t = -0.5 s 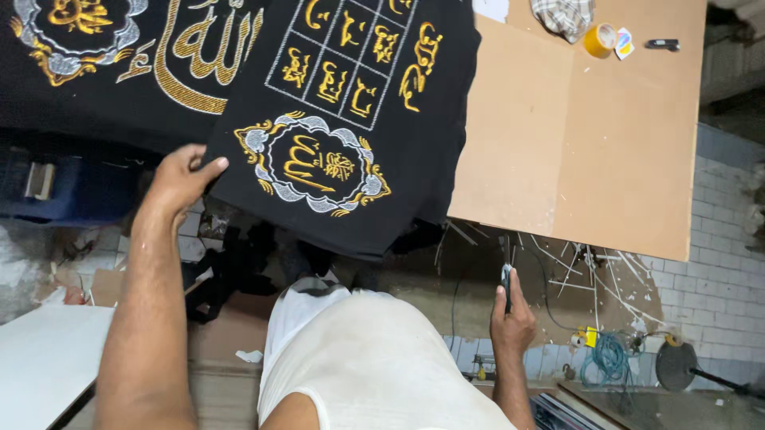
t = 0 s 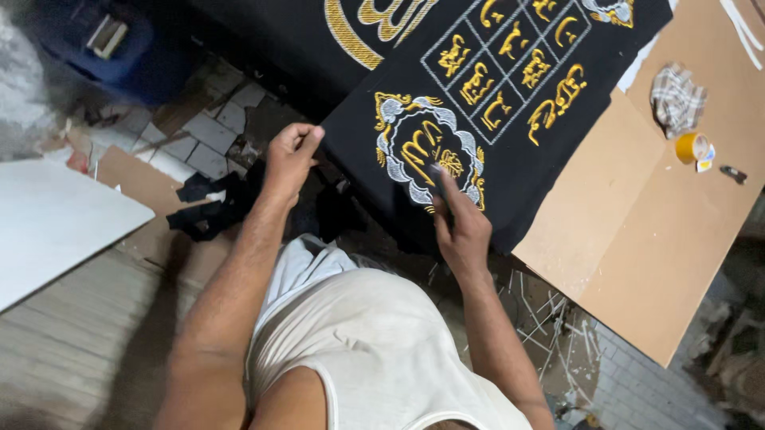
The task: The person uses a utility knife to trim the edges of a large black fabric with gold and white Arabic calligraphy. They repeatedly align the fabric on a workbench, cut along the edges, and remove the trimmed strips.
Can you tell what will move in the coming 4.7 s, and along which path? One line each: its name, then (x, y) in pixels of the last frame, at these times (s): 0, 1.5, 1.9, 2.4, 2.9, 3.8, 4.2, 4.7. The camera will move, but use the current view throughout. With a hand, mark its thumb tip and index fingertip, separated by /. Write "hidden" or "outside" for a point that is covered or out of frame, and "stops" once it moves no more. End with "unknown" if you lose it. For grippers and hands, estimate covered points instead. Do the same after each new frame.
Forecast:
black fabric panel with calligraphy grid: (512, 48) (499, 76) (499, 76) (489, 79) (385, 90) (420, 99) stops
teal utility knife: (438, 182) (422, 237) (489, 305) (512, 291) (456, 200) (263, 57) (178, 33) (164, 24)
left hand: (320, 130)/(321, 131) (289, 137)/(286, 140) (361, 199)/(339, 173) (425, 242)/(412, 235) (96, 105)/(93, 91) (180, 41)/(188, 48) (172, 33)/(175, 38) (160, 25)/(156, 29)
right hand: (438, 202)/(445, 173) (445, 257)/(427, 233) (495, 326)/(494, 302) (506, 310)/(521, 290) (452, 213)/(469, 194) (279, 88)/(267, 43) (220, 67)/(179, 28) (195, 46)/(160, 18)

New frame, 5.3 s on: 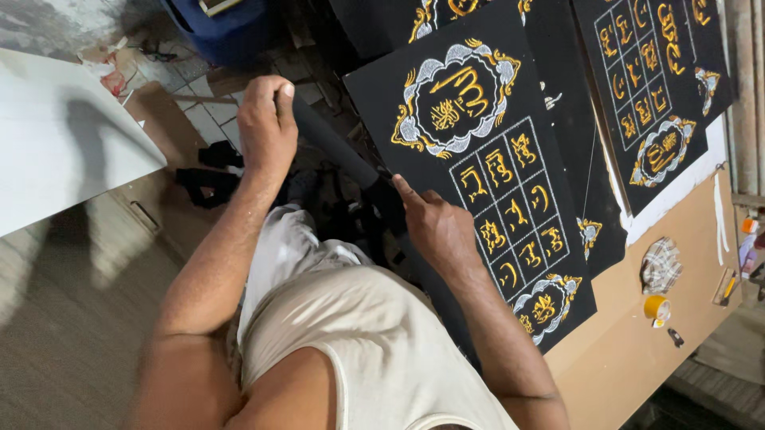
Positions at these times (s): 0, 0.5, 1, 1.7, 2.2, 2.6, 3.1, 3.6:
black fabric panel with calligraphy grid: (504, 215) (504, 215) (504, 215) (610, 268) (585, 217) (571, 212) (556, 205) (567, 223)
teal utility knife: (391, 179) (469, 335) outside outside (506, 382) (426, 248) (386, 226) (403, 257)
long black fabric strip: (341, 149) (365, 233) (380, 287) hidden hidden hidden hidden hidden
right hand: (412, 210)/(401, 180) (484, 360)/(476, 334) outside outside (494, 385)/(516, 377) (425, 271)/(433, 249) (401, 256)/(390, 228) (417, 284)/(408, 259)

